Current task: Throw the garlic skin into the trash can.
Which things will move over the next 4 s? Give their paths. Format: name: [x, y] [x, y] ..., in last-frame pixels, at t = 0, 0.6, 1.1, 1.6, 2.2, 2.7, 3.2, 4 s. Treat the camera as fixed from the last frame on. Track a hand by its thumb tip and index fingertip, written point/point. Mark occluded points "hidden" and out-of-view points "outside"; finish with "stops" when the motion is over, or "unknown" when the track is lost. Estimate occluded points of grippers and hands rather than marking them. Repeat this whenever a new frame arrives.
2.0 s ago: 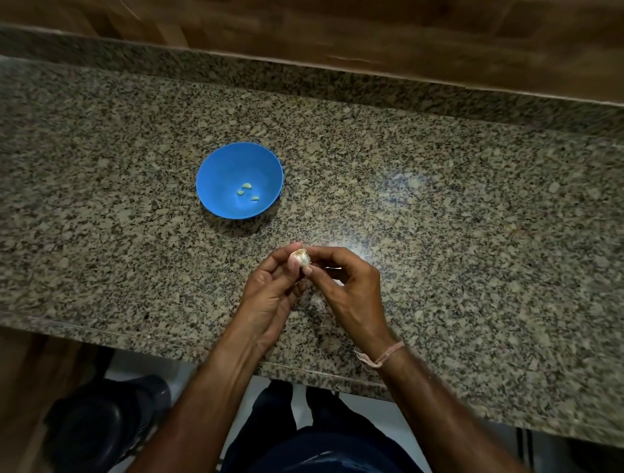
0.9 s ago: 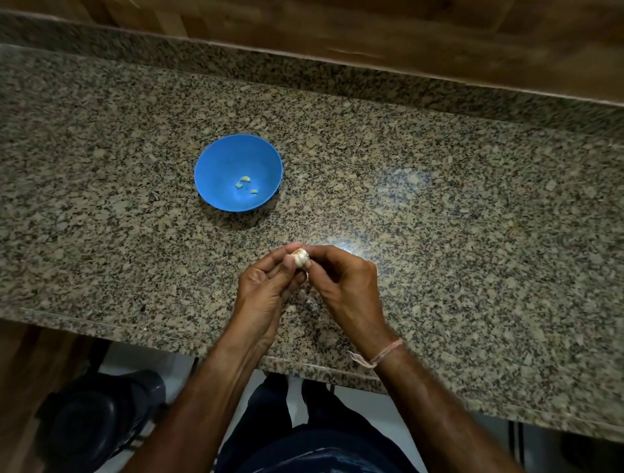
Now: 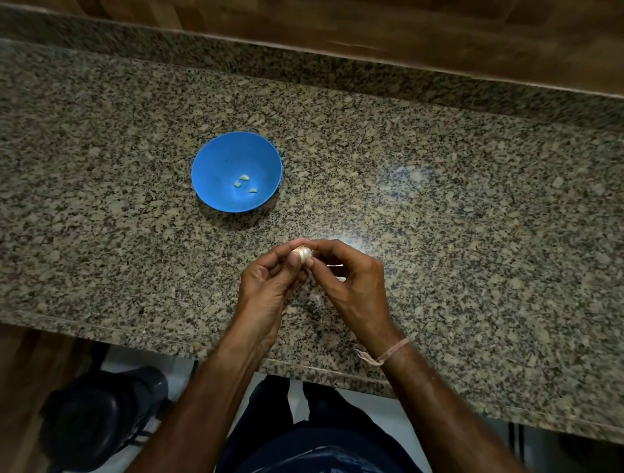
white garlic bulb: [303, 255] [300, 261] [304, 264] [285, 257] [283, 278] [296, 251] stops
small garlic clove: hidden hidden hidden [320, 279] [319, 286] [324, 309] [320, 306] [314, 300]
left hand: [300, 255]/[304, 241] [305, 263]/[303, 250] [304, 263]/[305, 252] [295, 266]/[284, 241] [290, 288]/[283, 270] [289, 313]/[277, 294] [291, 311]/[280, 293] [309, 304]/[309, 297]
right hand: [309, 260]/[309, 243] [304, 260]/[301, 250] [312, 259]/[308, 255] [323, 278]/[319, 276] [326, 286]/[322, 289] [335, 311]/[325, 311] [336, 304]/[324, 307] [317, 294]/[317, 302]

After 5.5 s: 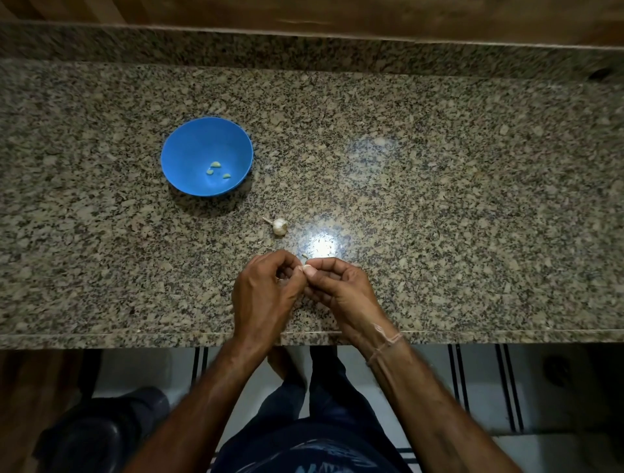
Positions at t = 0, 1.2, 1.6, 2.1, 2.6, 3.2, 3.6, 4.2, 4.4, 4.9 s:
small garlic clove: [305, 268] [310, 260] [300, 261] [306, 256] stops
left hand: [302, 266]/[299, 269] [303, 260]/[307, 270] [298, 261]/[302, 267] [292, 252]/[294, 267] [302, 258]/[305, 263] [303, 261]/[307, 265] [307, 261]/[307, 267] [306, 250]/[310, 260] [306, 255]/[310, 261] [303, 257]/[306, 261]
right hand: [305, 274]/[306, 267] [312, 266]/[313, 258] [302, 265]/[301, 256] [308, 264]/[307, 256] [306, 263]/[304, 256] [312, 261]/[309, 258] [307, 261]/[306, 257] [316, 259]/[314, 255] stops

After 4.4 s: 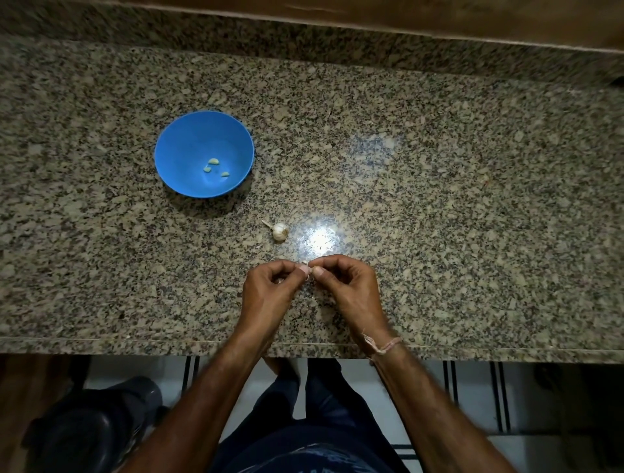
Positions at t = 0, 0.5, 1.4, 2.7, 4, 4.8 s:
left hand: [307, 266]/[311, 272] [304, 268]/[307, 271] [302, 260]/[310, 271] [302, 259]/[306, 263] [304, 263]/[306, 284] [302, 263]/[308, 274]

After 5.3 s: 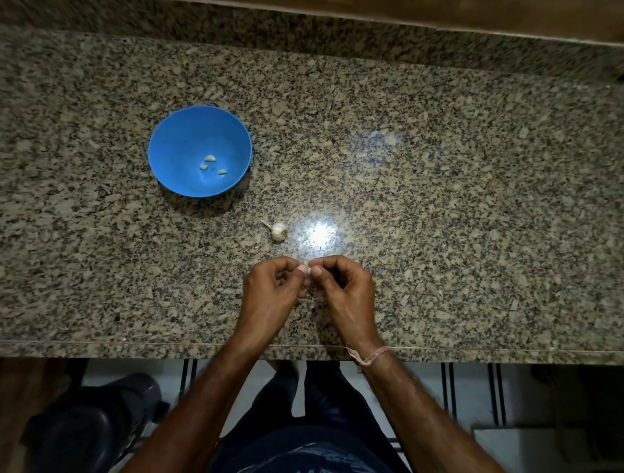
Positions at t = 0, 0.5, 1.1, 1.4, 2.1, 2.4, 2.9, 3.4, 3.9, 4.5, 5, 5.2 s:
left hand: [303, 264]/[308, 271] [305, 268]/[304, 269] [304, 264]/[303, 265] [304, 265]/[305, 270] [308, 267]/[307, 264] [299, 269]/[301, 269] [302, 263]/[305, 268] [302, 262]/[302, 260] [301, 259]/[301, 262] [299, 261]/[304, 265] stops
right hand: [316, 268]/[314, 265] [310, 271]/[308, 258] [310, 271]/[308, 258] [309, 272]/[307, 261] [312, 273]/[312, 263] [307, 274]/[309, 266] [307, 271]/[310, 266] [308, 266]/[309, 260] [309, 267]/[308, 257] stops

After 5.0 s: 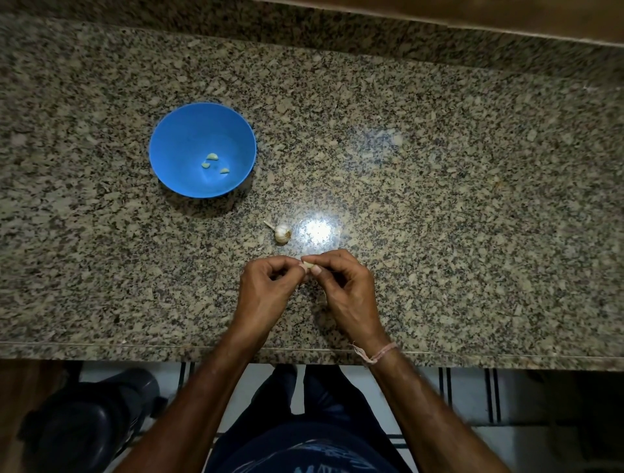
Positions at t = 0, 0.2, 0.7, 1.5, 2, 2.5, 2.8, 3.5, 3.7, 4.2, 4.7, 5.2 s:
small garlic clove: [308, 265] [309, 264] [307, 266] [309, 265] [312, 266] [312, 268] [312, 269] [321, 266] [321, 266] [319, 267] [326, 265] [316, 265]
left hand: [304, 265]/[312, 267] [304, 264]/[311, 269] [302, 266]/[310, 271] [306, 269]/[312, 273] [310, 261]/[316, 279] [308, 261]/[317, 275] [305, 264]/[317, 275] [320, 268]/[318, 266] [316, 265]/[317, 266] [308, 263]/[307, 268] [310, 261]/[313, 245] [309, 257]/[308, 259]
right hand: [313, 266]/[308, 258] [314, 266]/[309, 258] [314, 268]/[307, 259] [314, 266]/[311, 258] [315, 268]/[313, 267] [318, 269]/[319, 275] [317, 275]/[315, 273] [324, 267]/[323, 266] [323, 269]/[323, 265] [323, 273]/[325, 266] [328, 270]/[331, 264] [318, 268]/[318, 260]

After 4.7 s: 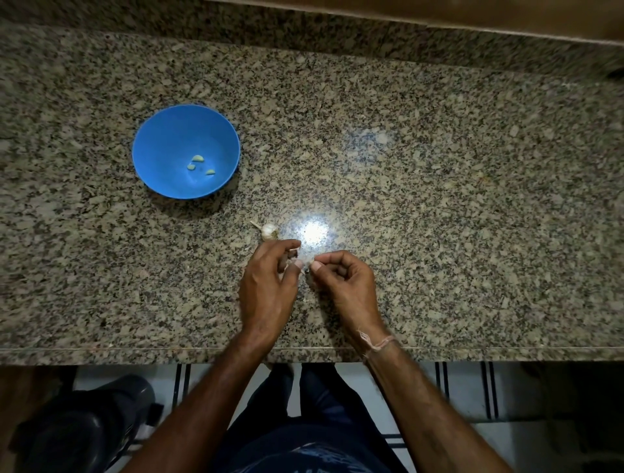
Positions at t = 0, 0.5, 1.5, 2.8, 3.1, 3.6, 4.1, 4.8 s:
papery garlic skin scraps: hidden hidden hidden hidden hidden [293, 281] [250, 303] [241, 337]
left hand: [296, 259]/[298, 243] [294, 255]/[294, 258] [299, 260]/[294, 263] [229, 261]/[215, 246] [252, 291]/[245, 281] [278, 273]/[294, 279] [232, 265]/[249, 288] [215, 304]/[238, 329]
right hand: [314, 268]/[317, 262] [304, 266]/[304, 258] [310, 258]/[309, 261] [287, 273]/[303, 235] [293, 302]/[289, 279] [294, 279]/[291, 280] [312, 290]/[322, 251] [308, 310]/[301, 301]

